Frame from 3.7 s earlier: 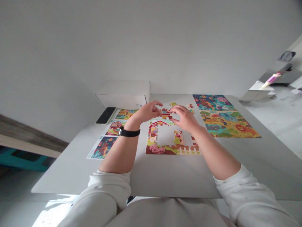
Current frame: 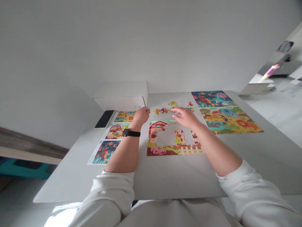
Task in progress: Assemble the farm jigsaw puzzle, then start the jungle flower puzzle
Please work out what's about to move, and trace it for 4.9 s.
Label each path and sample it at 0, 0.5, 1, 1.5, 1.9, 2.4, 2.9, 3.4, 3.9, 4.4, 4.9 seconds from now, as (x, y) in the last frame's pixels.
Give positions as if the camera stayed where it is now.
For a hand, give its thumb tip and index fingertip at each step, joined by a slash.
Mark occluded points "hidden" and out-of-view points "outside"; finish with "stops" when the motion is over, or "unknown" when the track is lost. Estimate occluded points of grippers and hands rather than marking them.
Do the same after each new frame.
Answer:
green and brown puzzle piece: (157, 112) (157, 112) (156, 111) (156, 112) (157, 111) (163, 116) (164, 132) (165, 135) (164, 138) (161, 143) (160, 142)
left hand: (148, 110)/(150, 113) (157, 113)/(153, 110) (157, 114)/(155, 111) (156, 116)/(155, 109) (157, 115)/(154, 111) (159, 114)/(157, 115) (162, 130)/(157, 126) (162, 133)/(159, 128) (161, 136)/(160, 131) (156, 139)/(157, 134) (155, 137)/(152, 133)
right hand: (173, 116)/(168, 111) (186, 102)/(183, 99) (187, 100)/(184, 99) (186, 102)/(182, 100) (185, 103)/(181, 102) (181, 116)/(176, 112) (174, 136)/(170, 125) (173, 139)/(168, 134) (170, 143)/(167, 137) (168, 144)/(165, 141) (167, 143)/(164, 142)

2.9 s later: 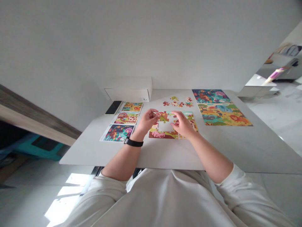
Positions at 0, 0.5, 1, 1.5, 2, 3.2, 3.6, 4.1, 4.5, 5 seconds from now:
green and brown puzzle piece: (163, 117) (164, 120) (163, 123) (161, 128) stops
left hand: (161, 116)/(158, 113) (162, 119)/(160, 115) (161, 122)/(160, 118) (157, 126)/(158, 122) (156, 124)/(153, 121) (157, 127)/(154, 122) (157, 127)/(154, 121) (157, 126)/(156, 122) (158, 127)/(156, 123) (156, 130)/(156, 127)
right hand: (172, 123)/(169, 113) (171, 125)/(167, 120) (168, 129)/(165, 124) (166, 131)/(164, 128) (165, 130)/(163, 129) (166, 131)/(162, 130) (165, 134)/(160, 129) (164, 134)/(160, 131) (164, 135)/(162, 134) (167, 132)/(165, 130)

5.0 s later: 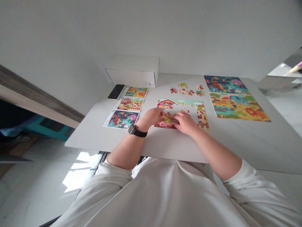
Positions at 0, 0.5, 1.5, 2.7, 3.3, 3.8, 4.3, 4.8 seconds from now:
red barn wall puzzle piece: (173, 91) (173, 91) (173, 91) (174, 90) (176, 89) (169, 99) (174, 101) (174, 102)
left hand: (162, 119)/(162, 116) (162, 118)/(162, 116) (160, 109)/(159, 111) (171, 93)/(171, 90) (173, 86)/(168, 89) (165, 95)/(161, 98) (169, 99)/(168, 102) (170, 100)/(168, 102)
right hand: (173, 122)/(171, 120) (171, 122)/(168, 120) (174, 121)/(170, 114) (203, 102)/(200, 96) (203, 98)/(201, 92) (181, 104)/(179, 95) (179, 107)/(178, 100) (178, 107)/(176, 101)

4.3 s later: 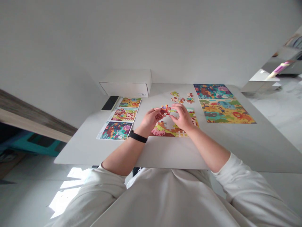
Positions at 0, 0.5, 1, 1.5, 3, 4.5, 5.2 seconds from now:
red barn wall puzzle piece: (166, 110) (166, 111) (163, 116) (160, 119) (161, 121) stops
left hand: (161, 109)/(160, 111) (162, 109)/(160, 111) (151, 109)/(150, 105) (155, 117)/(155, 113) (158, 119)/(156, 114) (150, 110)/(152, 109) (147, 101)/(145, 114)
right hand: (171, 115)/(169, 109) (170, 115)/(168, 110) (168, 117)/(165, 114) (165, 121)/(162, 120) (166, 126)/(162, 124) (200, 104)/(196, 103) (193, 108)/(191, 103)

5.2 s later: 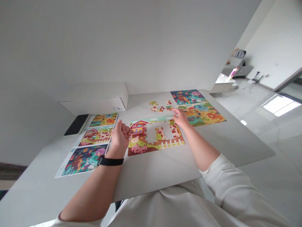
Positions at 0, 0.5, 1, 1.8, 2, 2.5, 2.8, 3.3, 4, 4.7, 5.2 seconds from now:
red, white and green puzzle piece: (161, 109) (161, 109) (160, 110) (154, 119) (146, 128) (145, 127) (148, 126) (146, 126) (150, 131) (152, 131) (156, 131)
left hand: (122, 118)/(121, 132) (124, 119)/(124, 134) (124, 119)/(124, 134) (130, 119)/(130, 127) (143, 124)/(142, 127) (144, 125)/(141, 128) (146, 126)/(144, 129) (144, 124)/(142, 130) (140, 133)/(146, 130) (144, 136)/(149, 133) (152, 141)/(156, 135)
right hand: (174, 115)/(170, 110) (165, 109)/(163, 106) (161, 113)/(159, 107) (156, 117)/(157, 112) (150, 127)/(150, 120) (150, 127)/(151, 124) (153, 125)/(153, 122) (154, 128)/(151, 125) (155, 132)/(152, 131) (159, 131)/(156, 126) (162, 130)/(158, 128)

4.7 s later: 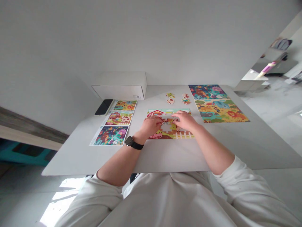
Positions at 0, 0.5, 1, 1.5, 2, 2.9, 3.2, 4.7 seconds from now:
left hand: (159, 124)/(164, 123) (166, 130)/(170, 125) (168, 132)/(171, 126) (168, 133)/(172, 125) (169, 132)/(172, 124) (171, 131)/(172, 122) (171, 129)/(173, 122) (138, 102)/(141, 112)

